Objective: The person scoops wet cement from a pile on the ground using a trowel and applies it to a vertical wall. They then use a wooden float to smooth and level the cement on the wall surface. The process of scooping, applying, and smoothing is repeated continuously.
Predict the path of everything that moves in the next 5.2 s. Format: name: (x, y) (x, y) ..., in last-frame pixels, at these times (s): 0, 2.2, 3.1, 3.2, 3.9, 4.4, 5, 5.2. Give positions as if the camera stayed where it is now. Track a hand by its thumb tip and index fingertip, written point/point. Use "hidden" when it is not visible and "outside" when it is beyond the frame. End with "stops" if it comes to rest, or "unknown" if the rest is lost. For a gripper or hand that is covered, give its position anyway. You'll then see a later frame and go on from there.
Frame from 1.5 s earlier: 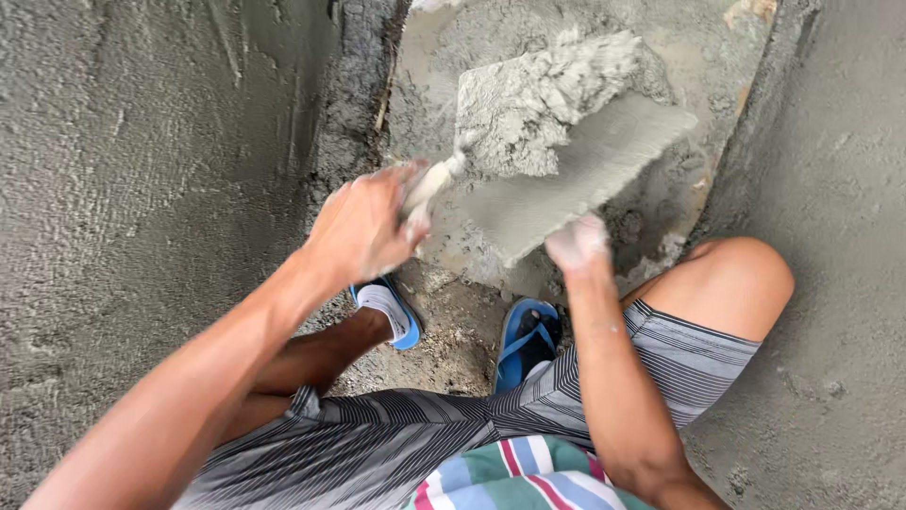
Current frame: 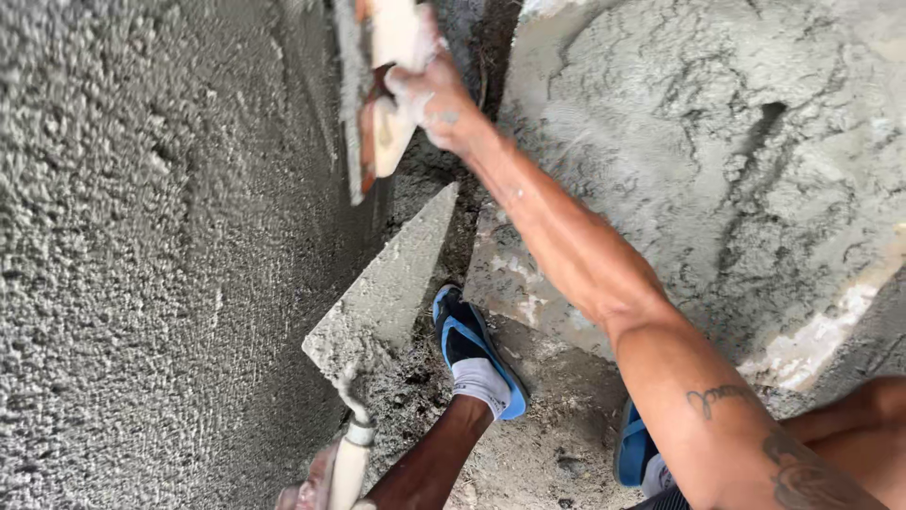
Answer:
pointed metal trowel: (371, 315) (498, 324) (635, 179) (636, 195) (653, 300) (371, 336) (407, 352) (414, 368)
rectangular wooden float: (375, 71) (702, 376) outside outside (685, 257) (520, 93) (372, 47) (374, 25)
left hand: (517, 366)/(490, 318) (402, 429)/(389, 385) (554, 267)/(543, 245) (566, 276)/(555, 253) (518, 433)/(532, 375) outside/(328, 458) (386, 508)/(361, 453) outside/(356, 459)
right hand: (389, 79)/(404, 14) (738, 404)/(845, 267) outside outside (630, 241)/(606, 215) (507, 111)/(489, 90) (378, 63)/(388, 17) (384, 62)/outside

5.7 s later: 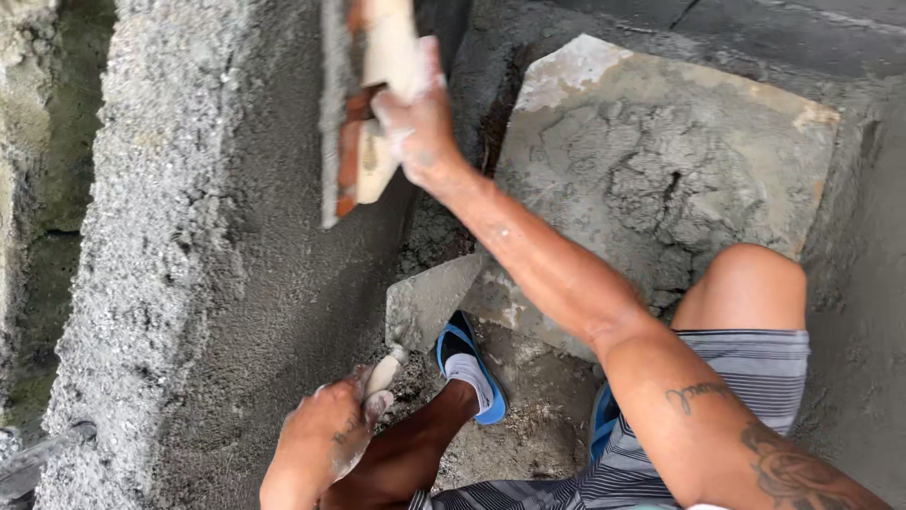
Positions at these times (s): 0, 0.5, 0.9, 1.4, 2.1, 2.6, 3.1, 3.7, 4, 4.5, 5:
pointed metal trowel: (422, 305) (391, 331) (419, 324) (410, 314) (449, 296) (459, 220) (621, 186) (610, 243) (586, 217) (514, 141) (360, 231)
rectangular wooden float: (365, 85) (191, 166) (435, 123) (361, 100) (89, 303) (775, 188) outside (797, 256) (619, 232) (577, 178) (464, 117)
left hand: (374, 410)/(360, 392) (363, 387)/(345, 384) (361, 413)/(350, 405) (373, 388)/(369, 378) (380, 381)/(371, 370) (426, 290)/(414, 277) (564, 234)/(582, 211) (552, 311)/(555, 285) (508, 324)/(506, 290) (463, 261)/(465, 208) (408, 333)/(382, 320)
right hand: (378, 98)/(395, 48) (316, 222)/(312, 162) (435, 142)/(440, 121) (369, 96)/(380, 61) (96, 342)/(57, 255) (771, 197)/(793, 164) outside (828, 266)/(789, 244) (612, 232)/(585, 225) (547, 194)/(535, 191) (474, 114)/(470, 112)

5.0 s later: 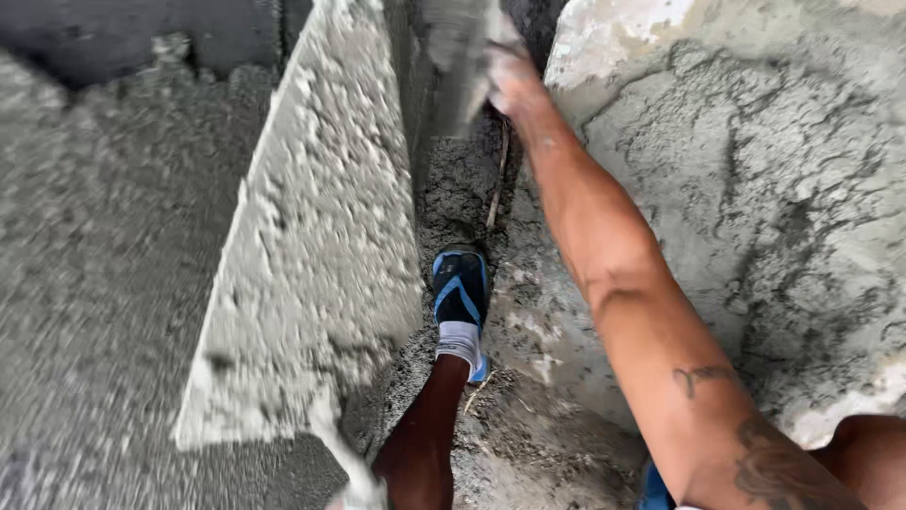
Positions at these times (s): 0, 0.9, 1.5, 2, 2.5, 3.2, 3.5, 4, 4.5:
pointed metal trowel: (311, 283) (154, 227) (110, 218) (142, 223) (134, 393) (699, 112) (748, 199) (720, 221) (542, 220)
rectangular wooden float: (460, 50) (352, 75) (455, 121) (345, 83) (257, 336) outside outside (792, 216) (640, 169)
left hand: (384, 436)/(355, 406) (439, 325)/(440, 333) (241, 450)/(250, 424) (302, 482)/(308, 429) outside (615, 197)/(617, 165) (671, 265)/(684, 237) (597, 361)/(602, 296) (476, 389)/(475, 328)
right hand: (475, 44)/(469, 40) (380, 98)/(392, 35) (479, 153)/(488, 96) (373, 112)/(398, 42) (287, 316)/(280, 247) outside outside (768, 220)/(743, 194) (574, 189)/(559, 162)

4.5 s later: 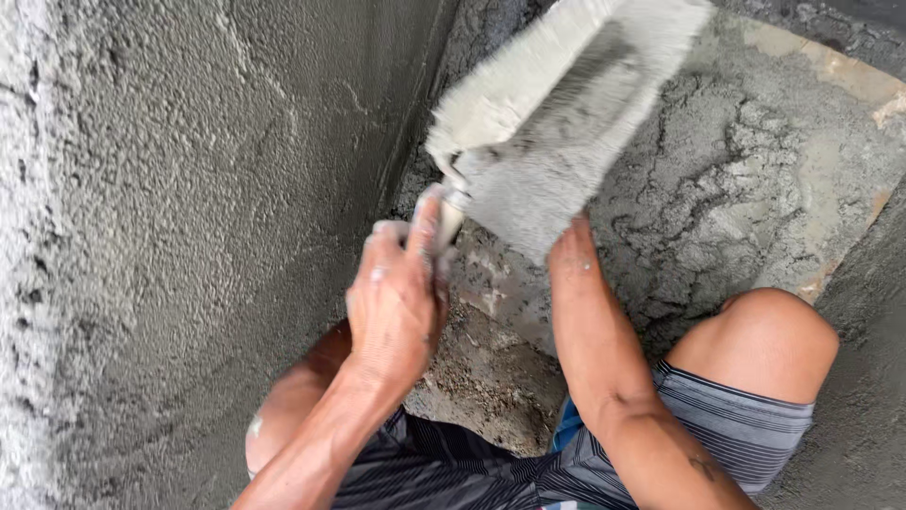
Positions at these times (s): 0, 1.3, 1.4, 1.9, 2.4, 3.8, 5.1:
pointed metal trowel: (495, 99) outside outside outside outside (460, 190) (601, 42)
rectangular wooden float: (583, 135) (33, 19) (67, 64) outside outside outside outside
left hand: (427, 255)/(433, 187) (116, 195)/(53, 135) (128, 237)/(83, 172) (515, 182)/(501, 103) (574, 144)/(576, 75) (473, 271)/(461, 255) (558, 80)/(564, 64)
right hand: (531, 145)/(521, 125) (32, 26)/outside (90, 75)/(56, 3) (422, 21)/outside (197, 44)/outside outside outside

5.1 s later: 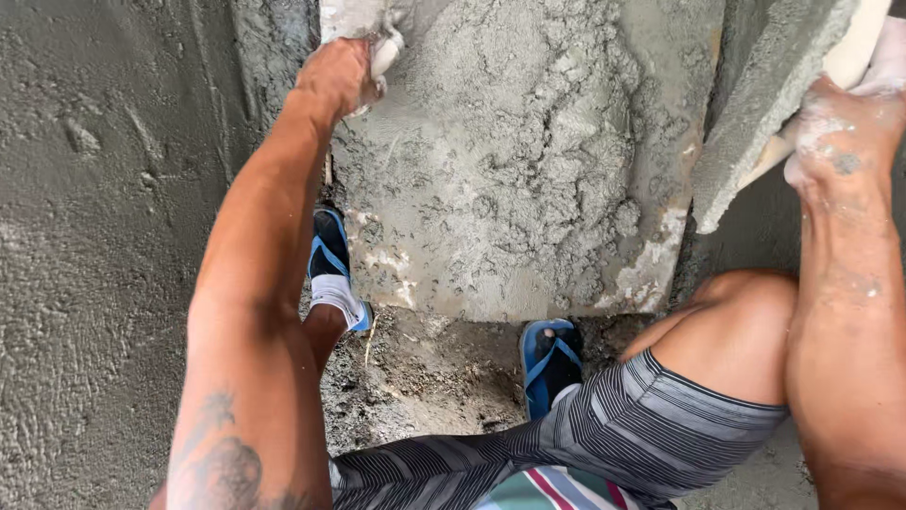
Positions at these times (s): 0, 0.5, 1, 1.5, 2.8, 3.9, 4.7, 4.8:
pointed metal trowel: (385, 31) (477, 128) (448, 169) (165, 110) outside outside outside outside
rectangular wooden float: (786, 85) (599, 151) (513, 189) (422, 133) (166, 55) (202, 118) (142, 54) (103, 51)
left hand: (366, 86)/(364, 67) (454, 209)/(455, 178) (378, 330)/(379, 258) (236, 303)/(176, 225) (377, 317)/(377, 343) (158, 338)/(115, 318) (144, 299)/(86, 283) (135, 305)/(75, 287)
right hand: (787, 65)/(816, 21) (604, 168)/(599, 144) (469, 185)/(453, 169) (398, 142)/(393, 124) (183, 61)/(197, 4) (250, 151)/(229, 98) (158, 57)/outside (114, 63)/outside

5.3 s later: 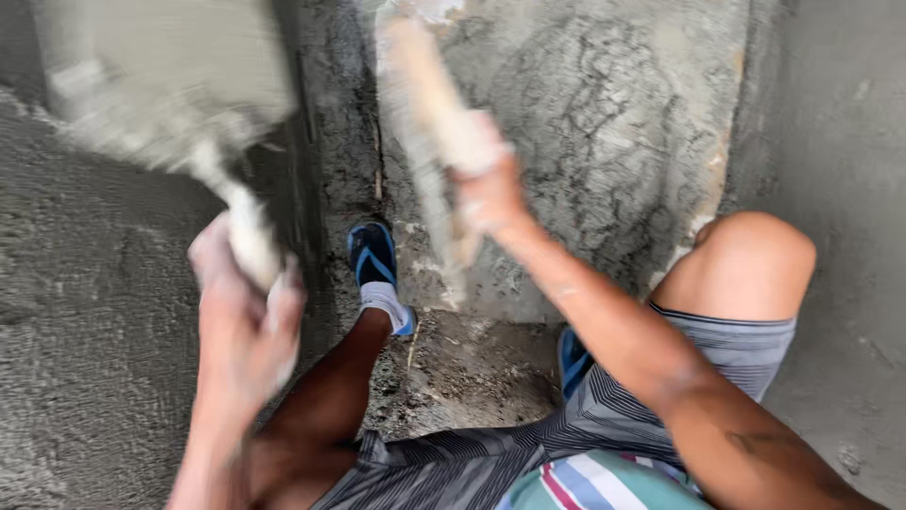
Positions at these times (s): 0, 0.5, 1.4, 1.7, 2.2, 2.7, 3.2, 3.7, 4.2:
pointed metal trowel: (177, 78) (510, 74) (568, 154) (540, 151) (343, 92) (275, 245) (162, 246) (187, 232) (124, 305)
rectangular wooden float: (432, 149) (800, 153) (658, 209) (584, 176) (474, 151) (373, 64) (352, 71) (371, 88) (388, 103)
left hand: (287, 265)/(246, 212) (464, 130)/(463, 106) (528, 222)/(529, 197) (498, 292)/(492, 226) (389, 217)/(347, 170) (444, 280)/(438, 287) (447, 327)/(438, 350) (441, 333)/(429, 354) (452, 338)/(437, 355)
right hand: (450, 155)/(451, 120) (827, 166)/(807, 142) (667, 210)/(645, 203) (565, 173)/(523, 170) (480, 154)/(455, 155) (389, 42)/(374, 43) (353, 62)/(354, 51) (327, 83)/(322, 61) (391, 103)/(402, 83)

